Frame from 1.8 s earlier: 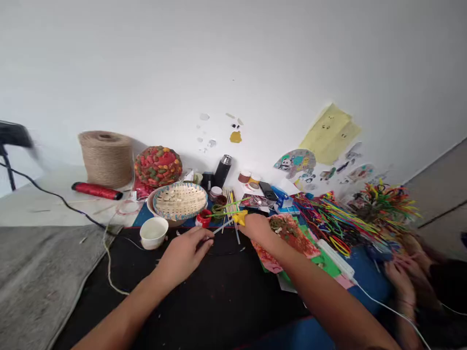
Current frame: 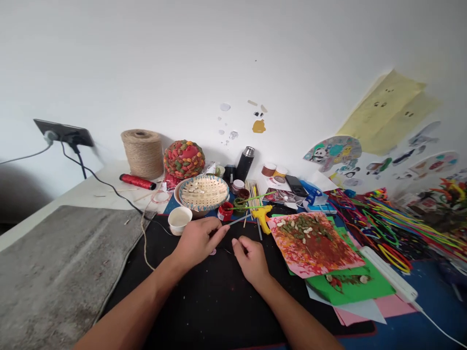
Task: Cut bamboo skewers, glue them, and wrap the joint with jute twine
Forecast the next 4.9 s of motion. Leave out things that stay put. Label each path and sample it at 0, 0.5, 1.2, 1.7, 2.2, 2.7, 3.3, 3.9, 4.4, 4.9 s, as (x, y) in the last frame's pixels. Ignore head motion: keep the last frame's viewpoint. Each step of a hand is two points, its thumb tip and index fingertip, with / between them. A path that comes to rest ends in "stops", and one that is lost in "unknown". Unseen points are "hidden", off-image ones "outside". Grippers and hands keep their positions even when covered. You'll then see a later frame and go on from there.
left hand: (227, 225)/(217, 238) (238, 243)/(232, 244) (239, 241)/(234, 248) (236, 240)/(233, 248) (238, 241)/(234, 248) (238, 240)/(232, 247) (237, 240)/(232, 247) (236, 237)/(232, 244) (184, 204)/(175, 187) (185, 224)/(183, 194)
right hand: (234, 238)/(243, 255) (243, 249)/(252, 269) (247, 251)/(256, 271) (244, 251)/(253, 269) (245, 250)/(255, 269) (244, 252)/(253, 270) (243, 252)/(252, 272) (242, 252)/(251, 272) (239, 249)/(245, 269) (234, 245)/(239, 266)

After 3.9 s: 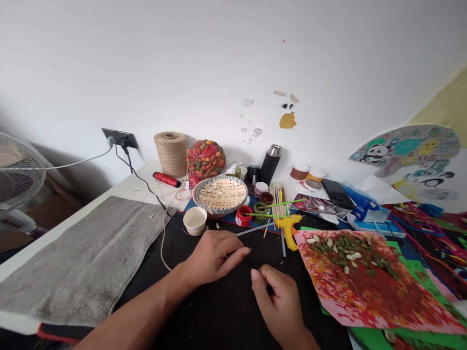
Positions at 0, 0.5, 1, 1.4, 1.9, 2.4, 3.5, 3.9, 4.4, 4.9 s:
twine-wrapped paper cup: (195, 221) (195, 221) (196, 220) (194, 220) (198, 219) (232, 222) stops
left hand: (248, 251)/(244, 258) (195, 205)/(189, 187) (199, 226)/(199, 195) (194, 223)/(198, 197) (190, 215)/(193, 206) (231, 226)/(222, 226) (228, 232)/(226, 225) (228, 228)/(221, 228) (229, 228)/(226, 225) (227, 224)/(222, 227)
right hand: (255, 270)/(264, 299) (252, 266)/(258, 291) (247, 260)/(252, 286) (240, 248)/(245, 273) (228, 218)/(229, 236) (247, 221)/(233, 214) (250, 213)/(222, 230) (246, 218)/(227, 220) (249, 212)/(222, 231) (238, 223)/(223, 222)

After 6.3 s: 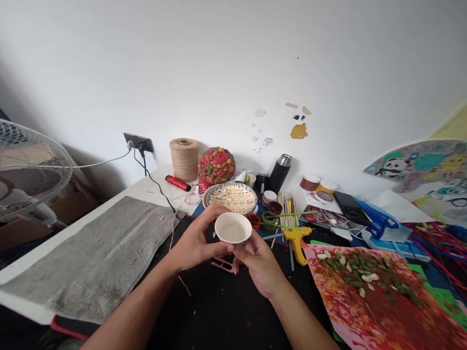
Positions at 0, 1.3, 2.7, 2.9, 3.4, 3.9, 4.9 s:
twine-wrapped paper cup: (233, 231) (229, 228) (179, 195) (185, 215) (195, 205) (197, 204) (192, 201)
left hand: (237, 248)/(235, 220) (227, 230)/(222, 223) (164, 183)/(165, 190) (184, 205)/(180, 205) (203, 204)/(197, 204) (205, 206)/(200, 202) (191, 199)/(190, 192)
right hand: (231, 245)/(231, 222) (239, 237)/(226, 234) (248, 228)/(241, 233) (255, 225)/(252, 237) (249, 231)/(251, 245) (243, 229)/(247, 251) (291, 253)/(302, 252)

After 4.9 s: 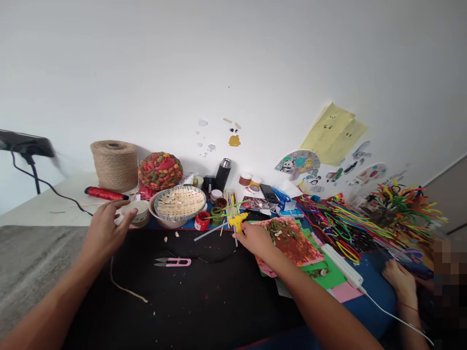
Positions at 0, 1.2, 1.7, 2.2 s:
yellow hot glue gun: (237, 222) (252, 220) (250, 218) (249, 217)
right hand: (235, 234)/(243, 231) (254, 226)/(259, 228) (252, 222)/(256, 225) (246, 216)/(245, 215)

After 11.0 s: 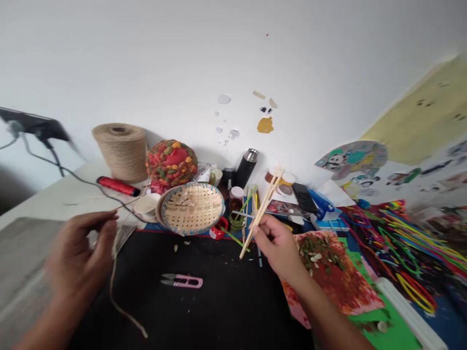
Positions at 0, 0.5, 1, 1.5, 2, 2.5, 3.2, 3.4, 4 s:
pair of bamboo sticks: (261, 213) (282, 237) (254, 282) (223, 299) (178, 286) (188, 250) (191, 251) (189, 250) (181, 254)
right hand: (252, 225)/(251, 232) (261, 260)/(257, 270) (243, 306)/(242, 315) (214, 323)/(219, 327) (189, 305)/(191, 317) (232, 253)/(221, 267) (230, 251)/(226, 265) (233, 249)/(224, 263) (221, 244)/(219, 237)

